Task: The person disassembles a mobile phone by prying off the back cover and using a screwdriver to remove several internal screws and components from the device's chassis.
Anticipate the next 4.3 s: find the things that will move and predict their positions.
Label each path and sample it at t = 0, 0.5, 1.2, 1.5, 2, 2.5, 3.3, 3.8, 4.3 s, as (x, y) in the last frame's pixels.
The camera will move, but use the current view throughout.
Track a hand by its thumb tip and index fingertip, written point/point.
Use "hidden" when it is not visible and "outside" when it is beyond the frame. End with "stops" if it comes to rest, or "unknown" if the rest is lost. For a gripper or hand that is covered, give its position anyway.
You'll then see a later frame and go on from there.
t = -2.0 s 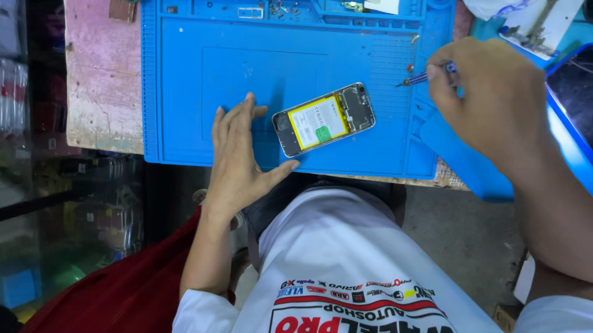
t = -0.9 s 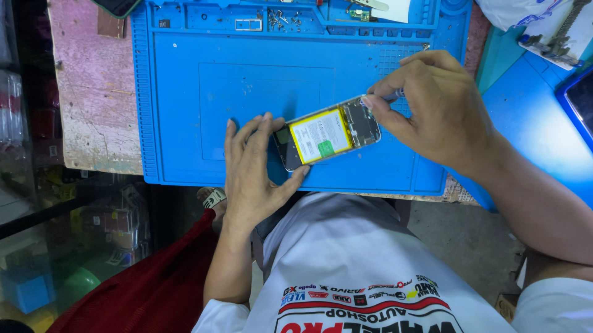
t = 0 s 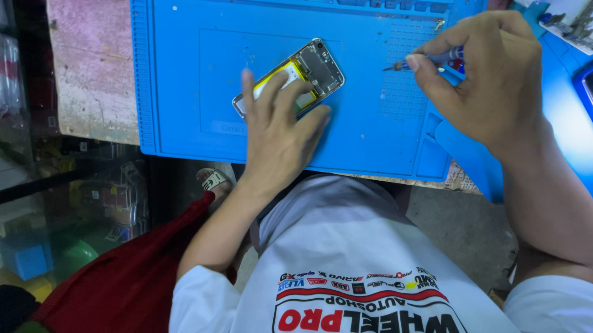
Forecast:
opened smartphone: (289, 83) (293, 90) (321, 107) (324, 114) stops
blue precision screwdriver: (434, 60) (438, 68) (392, 68) (379, 71) (377, 68) (375, 70) (362, 74) (348, 79) (357, 77)
white phone battery with yellow edges: (283, 87) (296, 99) (316, 111) (323, 117) stops
left hand: (321, 122)/(325, 110) (323, 47)/(298, 29) (321, 139)/(319, 99) (327, 145)/(333, 109) stops
right hand: (423, 66)/(444, 63) (422, 73)/(457, 61) (370, 82)/(393, 56) (355, 84)/(369, 62) (356, 81)/(368, 61) (356, 80)/(373, 62) (344, 88)/(359, 73) (342, 95)/(343, 77) (339, 86)/(354, 73)

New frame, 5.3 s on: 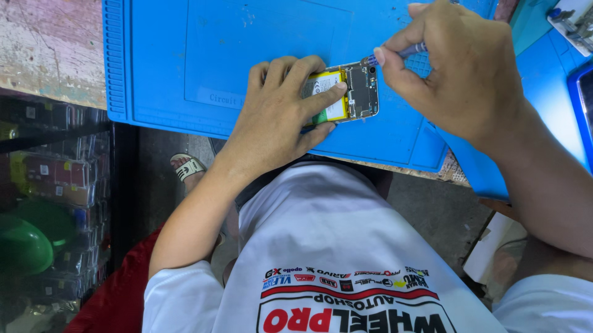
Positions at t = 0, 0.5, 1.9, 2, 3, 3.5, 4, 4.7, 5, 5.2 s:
opened smartphone: (328, 95) (329, 99) (335, 106) (334, 105) (314, 92) stops
blue precision screwdriver: (406, 52) (397, 60) hidden hidden (381, 51) (372, 39) (372, 40) (352, 61) (358, 58) (357, 59)
white phone battery with yellow edges: (327, 96) (329, 100) (332, 106) (331, 104) (313, 94) (316, 91) (315, 92) (314, 91) (313, 89) (302, 92)
left hand: (327, 132)/(341, 91) (328, 134)/(340, 95) (331, 132)/(326, 62) (330, 135)/(321, 58) (330, 118)/(320, 41) (333, 116)/(328, 58) (331, 116)/(326, 60) (334, 116)/(327, 59) (328, 123)/(320, 40) (304, 128)/(281, 42)
right hand: (389, 57)/(413, 42) (376, 68)/(395, 59) (353, 89)/(339, 33) (352, 80)/(334, 18) (365, 68)/(381, 47) (359, 56)/(372, 33) (360, 57)/(373, 32) (347, 70)/(355, 51) (352, 70)/(365, 50) (361, 69)/(358, 44)

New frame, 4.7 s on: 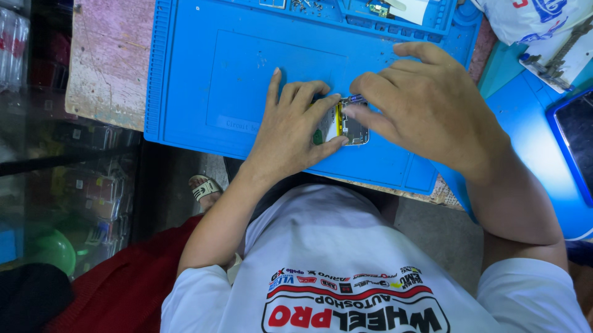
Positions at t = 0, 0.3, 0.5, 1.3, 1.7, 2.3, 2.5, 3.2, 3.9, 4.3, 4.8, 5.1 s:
opened smartphone: (326, 123) (327, 121) (326, 122) (323, 116) (323, 116) (323, 113) (323, 112) (317, 108) (320, 112) stops
blue precision screwdriver: (358, 99) (362, 96) (361, 97) (359, 103) (359, 100) (356, 99) (356, 97) (352, 92) (355, 96) (372, 86) (369, 68) (382, 59)
white phone battery with yellow edges: (326, 124) (326, 122) (316, 124) (313, 118) (314, 118) (314, 115) (315, 114) (310, 109) (312, 115) (319, 113) stops
left hand: (344, 145)/(338, 97) (339, 152)/(332, 82) (317, 155)/(298, 84) (316, 146)/(280, 83) (317, 146)/(284, 85) (316, 145)/(285, 84) (315, 143)/(283, 78) (313, 137)/(280, 77) (316, 143)/(286, 84) (332, 118)/(324, 91) (313, 112)/(309, 105) (315, 109)/(311, 103)
right hand: (354, 106)/(360, 91) (358, 106)/(368, 90) (366, 106)/(362, 85) (359, 106)/(370, 97) (359, 102)/(371, 92) (357, 103)/(353, 76) (352, 91)/(345, 57) (355, 95)/(339, 60) (354, 97)/(355, 81) (360, 95)/(363, 70) (362, 76)/(360, 49) (372, 65)/(375, 44)

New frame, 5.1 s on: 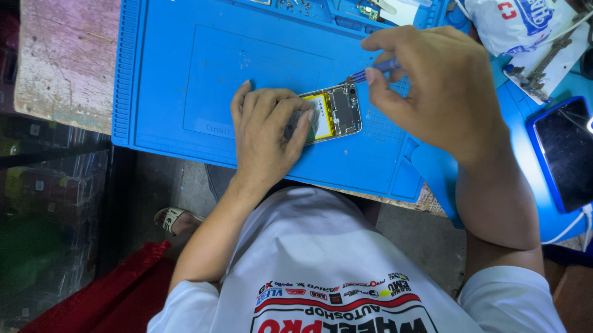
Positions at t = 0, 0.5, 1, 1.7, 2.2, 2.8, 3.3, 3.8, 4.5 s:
opened smartphone: (317, 117) (317, 125) (325, 130) (327, 130) (331, 131) (315, 102) (278, 69) (319, 145) (319, 145)
blue precision screwdriver: (380, 68) (390, 60) (380, 74) stops
white phone battery with yellow edges: (313, 117) (309, 127) (321, 134) (321, 132) (323, 132) (294, 110) (268, 91) stops
left hand: (308, 115)/(305, 108) (304, 71)/(300, 20) (326, 170)/(301, 120) (320, 168)/(300, 123) (319, 167)/(301, 121) (274, 117)/(264, 91) (250, 72)/(283, 77) (302, 143)/(303, 109) (281, 51)/(274, 49)
right hand: (371, 74)/(375, 53) (392, 67)/(412, 60) (334, 113)/(336, 102) (323, 89)/(330, 90) (341, 103)/(345, 100) (386, 76)/(381, 70) (390, 73)/(387, 66) (394, 73)/(391, 67) (402, 78)/(399, 71)

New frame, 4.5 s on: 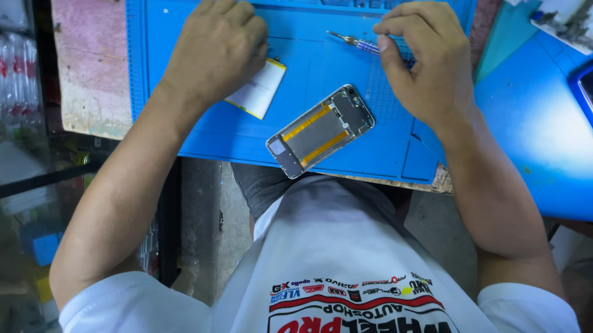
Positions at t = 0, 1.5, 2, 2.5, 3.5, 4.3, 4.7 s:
opened smartphone: (321, 131) (321, 131) (321, 131) (321, 131) (316, 122) (318, 120) (318, 117)
blue precision screwdriver: (372, 47) (370, 52) (362, 59) (374, 47) (388, 104) (374, 111) (353, 121)
right hand: (392, 46)/(385, 38) (375, 64)/(380, 54) (365, 69)/(369, 58) (384, 43)/(393, 28) (369, 97)/(393, 69) (359, 104)/(371, 89) (362, 128)/(371, 118)

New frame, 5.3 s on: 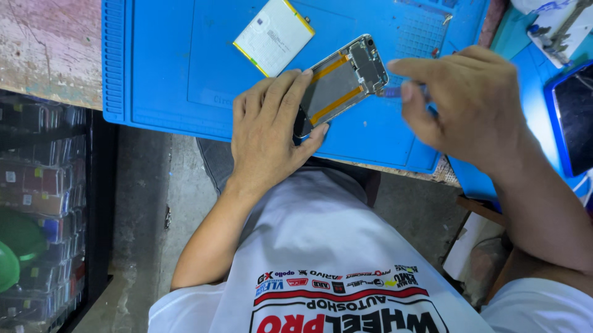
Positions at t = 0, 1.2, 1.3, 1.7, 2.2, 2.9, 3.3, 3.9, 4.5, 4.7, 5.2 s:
opened smartphone: (335, 87) (335, 86) (336, 89) (354, 74) (349, 93) (342, 91) (347, 89) (354, 85) stops
blue precision screwdriver: (402, 92) (441, 78) (447, 74) (459, 55) (436, 46) (427, 29) stops
left hand: (324, 127)/(308, 70) (323, 127)/(305, 72) (322, 129)/(305, 73) (371, 85)/(367, 67) outside (338, 127)/(319, 73) (346, 129)/(324, 76) (358, 138)/(358, 103) (345, 142)/(345, 84) (344, 143)/(343, 84) (348, 139)/(343, 83)
right hand: (401, 91)/(405, 62) (440, 74)/(452, 65) (448, 68)/(462, 60) (463, 48)/(473, 43) (441, 62)/(447, 52) (364, 87)/(376, 72) (367, 84)/(373, 73) (373, 85)/(380, 77) (387, 94)/(393, 85) (378, 95)/(385, 86) (379, 98)/(389, 84)

